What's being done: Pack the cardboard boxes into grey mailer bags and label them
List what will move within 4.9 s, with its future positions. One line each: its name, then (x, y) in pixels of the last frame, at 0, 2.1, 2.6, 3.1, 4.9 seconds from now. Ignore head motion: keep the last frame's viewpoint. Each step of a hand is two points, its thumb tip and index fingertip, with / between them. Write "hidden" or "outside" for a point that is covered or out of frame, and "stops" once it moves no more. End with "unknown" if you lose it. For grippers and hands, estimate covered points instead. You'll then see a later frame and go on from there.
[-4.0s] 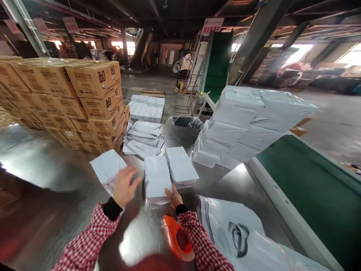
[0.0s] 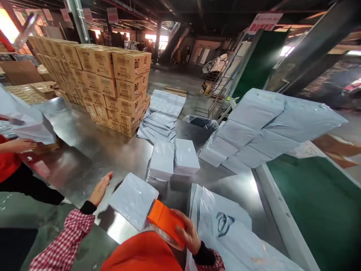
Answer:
orange tape dispenser: (168, 223) (135, 208) (118, 234) (130, 207) (125, 259)
box wrapped in grey mailer: (134, 199) (102, 184) (102, 191) (110, 187) (109, 184)
left hand: (115, 177)/(118, 174) (99, 216)/(113, 202) (129, 201)/(134, 187) (93, 219)/(111, 205) (107, 204)/(113, 209)
right hand: (175, 226)/(168, 213) (144, 198)/(137, 200) (130, 225)/(126, 222) (142, 202)/(138, 201) (129, 251)/(137, 245)

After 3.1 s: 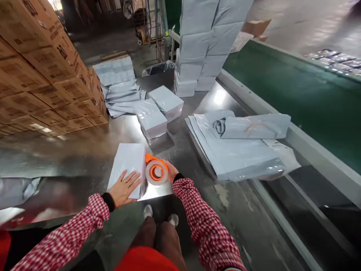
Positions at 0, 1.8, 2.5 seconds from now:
orange tape dispenser: (156, 170) (181, 198) (135, 181)
box wrapped in grey mailer: (128, 170) (126, 169) (99, 169)
left hand: (135, 202)/(141, 182) (137, 183)/(145, 182) (114, 172)/(122, 178)
right hand: (162, 159)/(158, 162) (181, 191)/(183, 183) (143, 185)/(138, 171)

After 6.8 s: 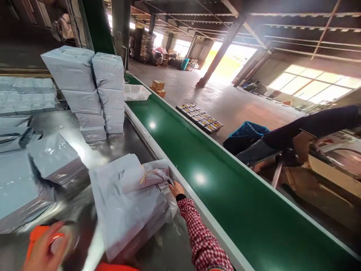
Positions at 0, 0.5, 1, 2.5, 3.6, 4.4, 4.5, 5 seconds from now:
white shipping label: hidden hidden (165, 183) (155, 159) (51, 148) (55, 150) stops

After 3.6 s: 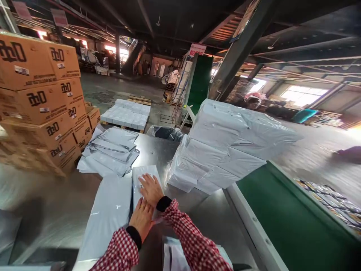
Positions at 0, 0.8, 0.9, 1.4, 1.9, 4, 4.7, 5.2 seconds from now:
white shipping label: hidden hidden hidden hidden outside (114, 198) (111, 206) hidden
left hand: (155, 219)/(155, 201) outside outside outside outside (110, 245)/(108, 218) (103, 259)/(106, 235) outside
right hand: (143, 186)/(142, 176) outside outside unknown

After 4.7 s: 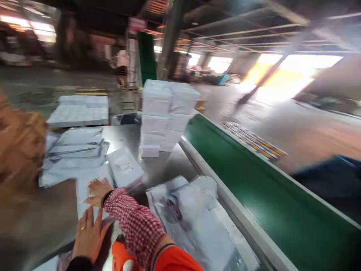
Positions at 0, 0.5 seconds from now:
left hand: (104, 220)/(101, 208) (166, 218)/(164, 208)
right hand: (80, 197)/(83, 185) (223, 207)/(222, 204)

